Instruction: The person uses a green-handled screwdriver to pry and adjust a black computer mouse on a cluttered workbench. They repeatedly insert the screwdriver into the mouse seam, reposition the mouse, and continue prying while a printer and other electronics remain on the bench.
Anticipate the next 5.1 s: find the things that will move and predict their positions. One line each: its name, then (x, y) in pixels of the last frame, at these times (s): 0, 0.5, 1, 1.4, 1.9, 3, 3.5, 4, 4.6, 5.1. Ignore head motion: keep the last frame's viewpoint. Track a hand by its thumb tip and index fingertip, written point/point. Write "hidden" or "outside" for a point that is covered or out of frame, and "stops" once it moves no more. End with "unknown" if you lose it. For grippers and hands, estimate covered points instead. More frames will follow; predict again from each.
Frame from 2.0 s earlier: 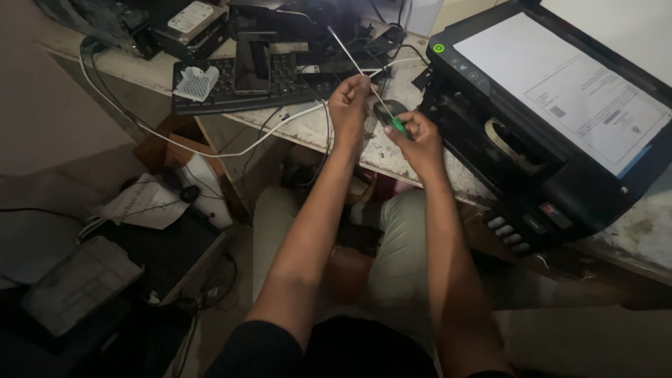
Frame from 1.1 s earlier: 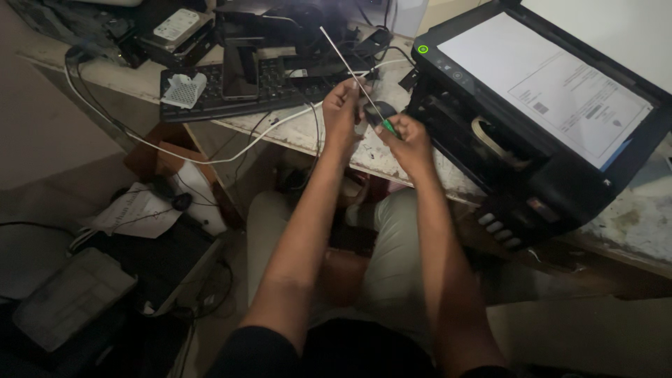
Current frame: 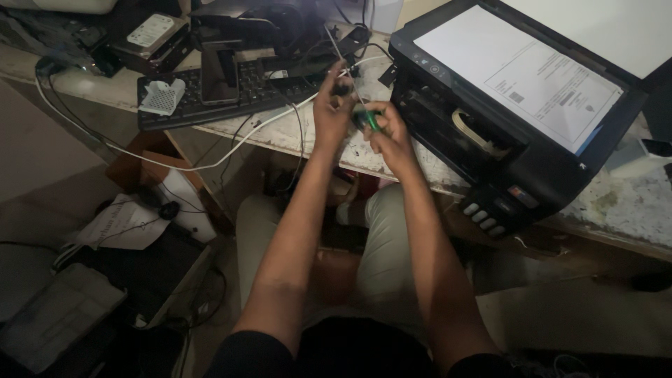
green-handled screwdriver: (354, 84) (331, 95) (321, 107) (317, 107) (322, 104) (329, 107) (328, 108) (321, 107) (326, 106) (316, 106)
left hand: (357, 98)/(342, 63) (350, 80)/(356, 69) (332, 89)/(339, 90) (324, 96)/(331, 94) (328, 92)/(337, 91) (342, 84)/(343, 107) (342, 88)/(335, 112) (335, 84)/(331, 109) (340, 84)/(339, 80) (312, 80)/(322, 74)
right hand: (367, 132)/(366, 109) (372, 116)/(365, 112) (365, 128)/(360, 121) stops

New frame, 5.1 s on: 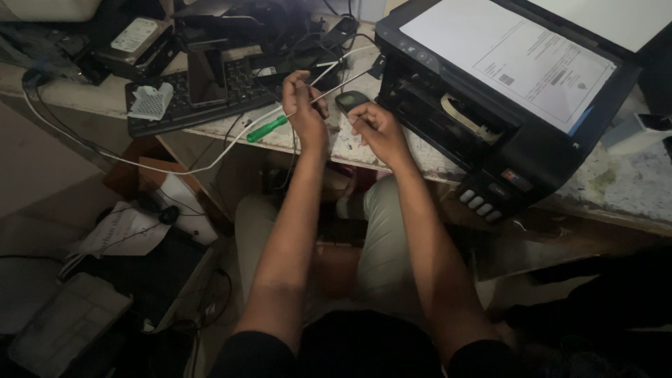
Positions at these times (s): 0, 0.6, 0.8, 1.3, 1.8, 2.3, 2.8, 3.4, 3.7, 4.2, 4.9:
left hand: (299, 81)/(309, 74) (310, 76)/(321, 69) (310, 76)/(319, 71) (316, 77)/(320, 68) (317, 79)/(319, 72) (318, 80)/(319, 72) (318, 81)/(318, 75) (321, 83)/(321, 76) (319, 84)/(321, 77) (315, 85)/(316, 81) (307, 85)/(306, 81)

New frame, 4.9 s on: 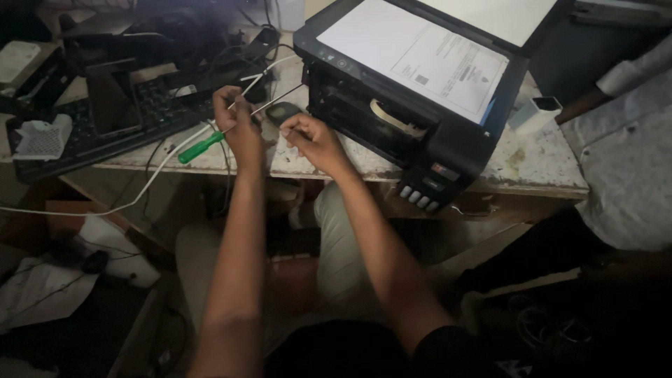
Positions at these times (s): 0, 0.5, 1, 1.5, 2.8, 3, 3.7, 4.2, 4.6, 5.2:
green-handled screwdriver: (239, 123) (228, 129) (230, 126) (233, 128) (227, 127) (226, 128) (240, 122) (237, 124) (234, 126) (232, 127)
left hand: (241, 96)/(240, 92) (234, 104)/(231, 99) (232, 95)/(236, 96) (234, 98)/(239, 98) (217, 101)/(222, 98) (214, 105)/(217, 100) (235, 96)/(240, 93) (232, 96)/(244, 94) (219, 99)/(236, 100) (220, 100)/(230, 98)

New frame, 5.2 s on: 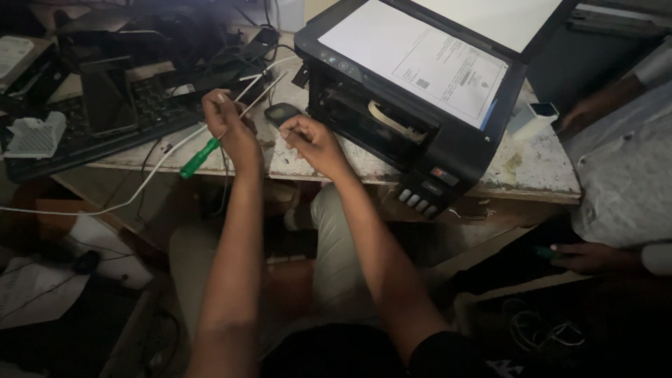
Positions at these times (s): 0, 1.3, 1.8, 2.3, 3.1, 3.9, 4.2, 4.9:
green-handled screwdriver: (234, 124) (240, 122) (243, 126) (249, 127) (253, 125) (248, 126) (246, 127) (241, 122)
left hand: (222, 96)/(232, 95) (254, 100)/(258, 99) (258, 103)/(261, 106) (263, 105)/(269, 102) (269, 102)/(277, 103) (265, 104)/(271, 104) (260, 104)/(266, 106) (258, 94)/(252, 92)

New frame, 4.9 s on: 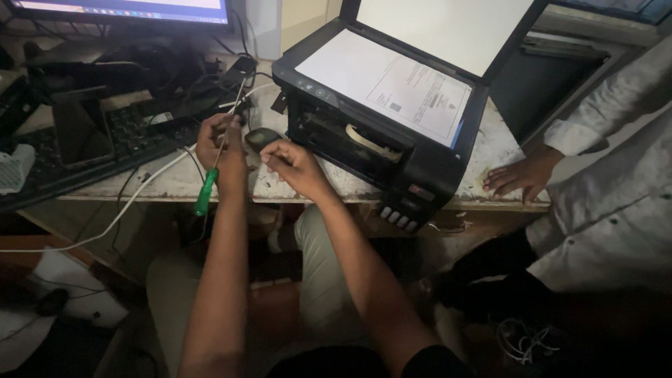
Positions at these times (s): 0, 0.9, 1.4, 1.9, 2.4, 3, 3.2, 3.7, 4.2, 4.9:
green-handled screwdriver: (220, 148) (217, 147) (216, 145) (212, 145) (213, 147) (196, 139) (187, 139) (175, 120) (185, 114) (187, 112)
left hand: (237, 121)/(231, 119) (231, 120)/(225, 117) (230, 120)/(226, 117) (229, 120)/(226, 119) (223, 118)/(220, 119) (223, 119)/(225, 108) (223, 121)/(225, 114) (217, 120)/(219, 115) (226, 118)/(228, 115) (227, 118)/(227, 114)
right hand: (264, 160)/(263, 158) (265, 160)/(263, 160) (264, 161)/(262, 159) (264, 161)/(261, 159) (265, 160)/(263, 158) (263, 159)/(261, 156) (266, 156)/(263, 153) (278, 144)/(276, 144) (273, 146)/(278, 139) (263, 163)/(269, 137)

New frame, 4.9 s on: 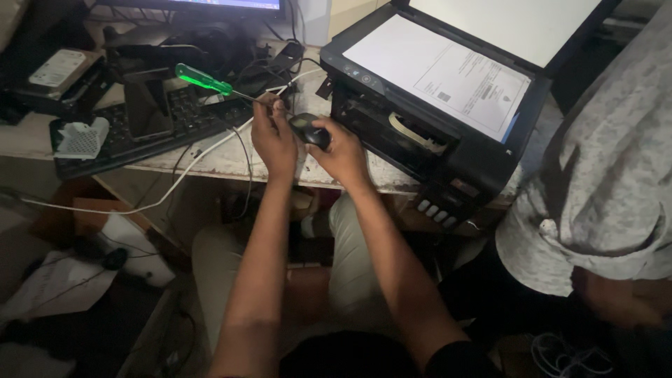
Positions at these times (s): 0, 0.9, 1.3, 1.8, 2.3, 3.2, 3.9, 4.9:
green-handled screwdriver: (243, 94) (256, 95) (262, 95) (270, 71) (259, 86) (268, 84) (262, 75) (274, 90)
left hand: (278, 102)/(277, 98) (285, 107)/(279, 91) (295, 106)/(282, 113) (295, 110)/(291, 103) (288, 111)/(288, 99) (291, 109)/(293, 99) stops
right hand: (308, 148)/(315, 123) (303, 155)/(310, 115) (306, 157)/(309, 118) (306, 156)/(311, 117) (307, 154)/(324, 111) stops

